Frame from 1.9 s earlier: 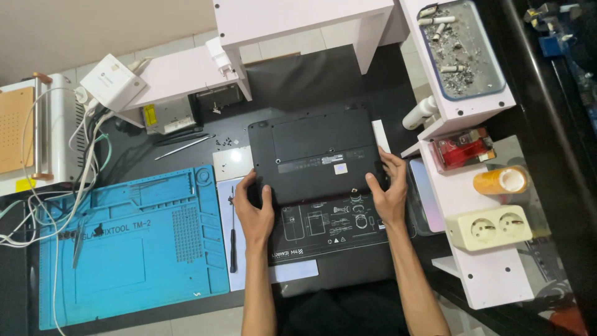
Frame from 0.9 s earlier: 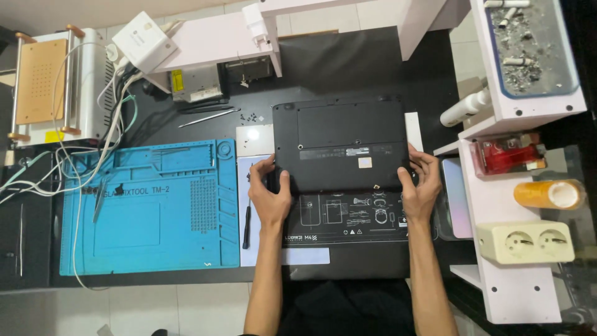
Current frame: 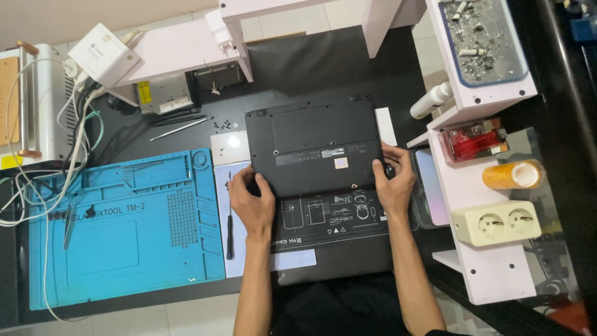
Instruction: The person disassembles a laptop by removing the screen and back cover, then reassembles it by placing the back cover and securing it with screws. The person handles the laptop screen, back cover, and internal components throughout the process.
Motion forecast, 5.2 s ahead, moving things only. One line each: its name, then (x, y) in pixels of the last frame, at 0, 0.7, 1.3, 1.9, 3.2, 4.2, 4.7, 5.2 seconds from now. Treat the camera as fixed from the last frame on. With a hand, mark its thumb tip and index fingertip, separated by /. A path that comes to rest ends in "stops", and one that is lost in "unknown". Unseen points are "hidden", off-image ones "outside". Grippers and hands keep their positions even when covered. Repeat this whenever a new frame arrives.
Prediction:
thin metal pry tool: (181, 129) (181, 129) (188, 123) (273, 82) (335, 70) (340, 70) (328, 65) (329, 62)
left hand: (258, 176)/(251, 167) (184, 135)/(178, 122) (182, 130)/(180, 125) (271, 85)/(270, 87) (334, 69)/(330, 77) (337, 69)/(336, 79) (323, 63)/(325, 74) (327, 61)/(327, 73)
right hand: (376, 160)/(384, 148) (342, 142)/(353, 115) (340, 134)/(357, 100) (349, 120)/(364, 90) (368, 110)/(371, 90) (373, 101)/(375, 97) stops

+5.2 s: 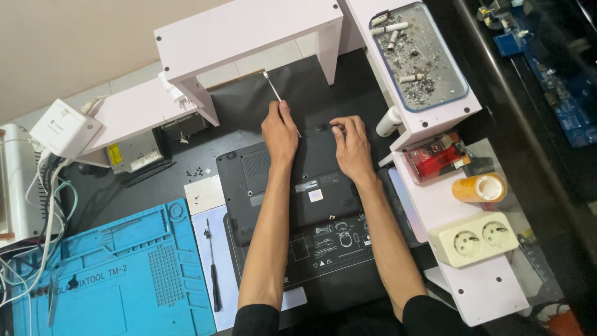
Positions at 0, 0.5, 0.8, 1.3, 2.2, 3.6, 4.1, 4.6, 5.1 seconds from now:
thin metal pry tool: (282, 104) (287, 101) (286, 106) (287, 104) (273, 114) (247, 120) (191, 163) (210, 179) (213, 181)
left hand: (282, 100)/(286, 109) (288, 103)/(289, 110) (288, 103)/(288, 111) (286, 102)/(290, 112) (275, 111)/(276, 121) (252, 124)/(254, 129) (199, 168)/(213, 177) (214, 185)/(228, 194) (216, 185)/(228, 193)
right hand: (334, 128)/(335, 125) (332, 133)/(338, 116) (333, 134)/(341, 115) (338, 135)/(341, 116) (329, 146)/(334, 119) (336, 131)/(340, 119) (330, 136)/(333, 120) (331, 133)/(334, 119) (324, 143)/(321, 143)

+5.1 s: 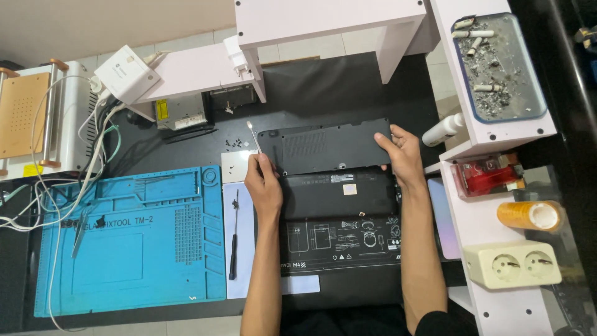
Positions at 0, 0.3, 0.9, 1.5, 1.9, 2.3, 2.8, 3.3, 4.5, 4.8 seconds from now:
black laptop access cover with foil lining: (335, 147) (335, 148) (333, 148) (340, 145) (331, 149) (322, 153) (316, 143) (319, 144) (326, 80) (323, 81)
thin metal pry tool: (259, 150) (259, 151) (259, 147) (254, 150) (257, 158) (253, 164) (246, 169) (252, 159) (245, 157) (244, 158)
left hand: (263, 154)/(271, 165) (263, 154)/(272, 163) (264, 154)/(272, 163) (258, 155)/(267, 161) (268, 157)/(274, 159) (259, 159)/(270, 161) (257, 165)/(262, 156) stops
right hand: (376, 135)/(372, 134) (377, 135)/(375, 130) (379, 135)/(382, 128) (386, 132)/(387, 128) (381, 134)/(383, 125) (374, 141)/(377, 134) (374, 138)/(366, 121) (366, 133)/(369, 126) (361, 84)/(364, 74) (323, 104)/(332, 79)

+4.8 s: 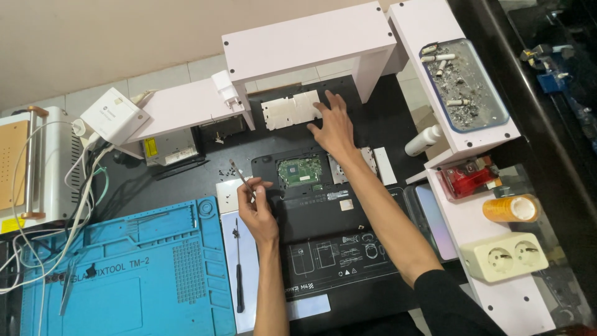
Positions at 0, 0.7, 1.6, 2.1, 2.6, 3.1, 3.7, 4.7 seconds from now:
thin metal pry tool: (246, 185) (250, 185) (180, 186) (180, 175) (178, 173) stops
left hand: (259, 186)/(259, 180) (261, 189)/(261, 182) (176, 192)/(178, 187) (174, 179)/(177, 176) (174, 176)/(176, 174) (295, 218)/(287, 202) (328, 240)/(304, 198) (347, 236)/(334, 183)
right hand: (312, 126)/(317, 103) (311, 123)/(317, 110) (315, 233)/(321, 189) (314, 240)/(322, 190) (315, 241)/(322, 190) (319, 234)/(329, 192) (374, 186)/(365, 176) (407, 175)/(398, 164)

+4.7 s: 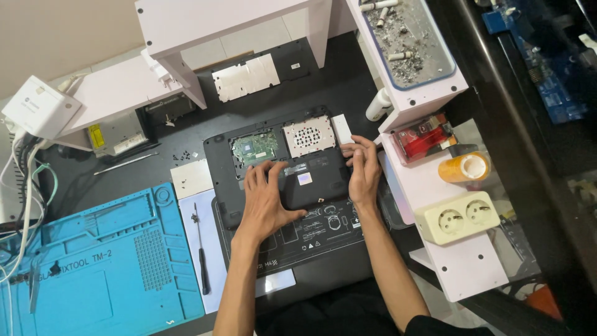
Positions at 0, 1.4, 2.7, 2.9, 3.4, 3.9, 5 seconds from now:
black laptop: (278, 168) (279, 167) (279, 172) (281, 171) (274, 171) (274, 171) (283, 181)
left hand: (302, 215)/(283, 162) (334, 203)/(328, 149) (286, 222)/(267, 190) (293, 239)/(283, 212) (228, 242)/(216, 227) (226, 242)/(216, 228) (246, 239)/(215, 223)
right hand: (359, 148)/(352, 138) (367, 146)/(354, 138) (328, 164)/(332, 150) (310, 182)/(313, 165) (292, 226)/(280, 169) (294, 223)/(283, 168) (284, 190)/(293, 153)

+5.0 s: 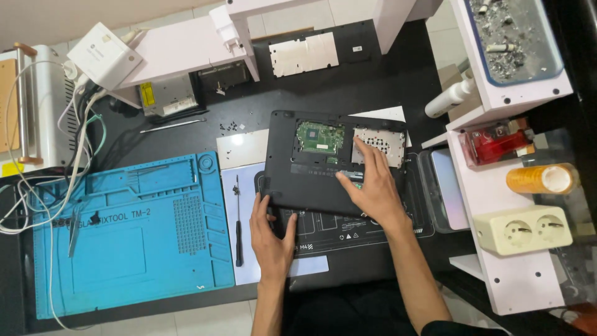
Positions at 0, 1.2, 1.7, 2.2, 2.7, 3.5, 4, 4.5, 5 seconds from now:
left hand: (292, 219)/(265, 198) (303, 212)/(270, 194) (303, 211)/(270, 195) (304, 211)/(270, 195) (304, 211)/(268, 195) (308, 212)/(266, 194) (313, 210)/(268, 193) (301, 215)/(314, 163) (311, 196)/(323, 160)
right hand: (340, 175)/(358, 137) (397, 133)/(404, 133) (397, 129)/(404, 129) (392, 125)/(406, 118) (393, 123)/(405, 119) (384, 132)/(405, 123) (382, 131)/(401, 114) stops

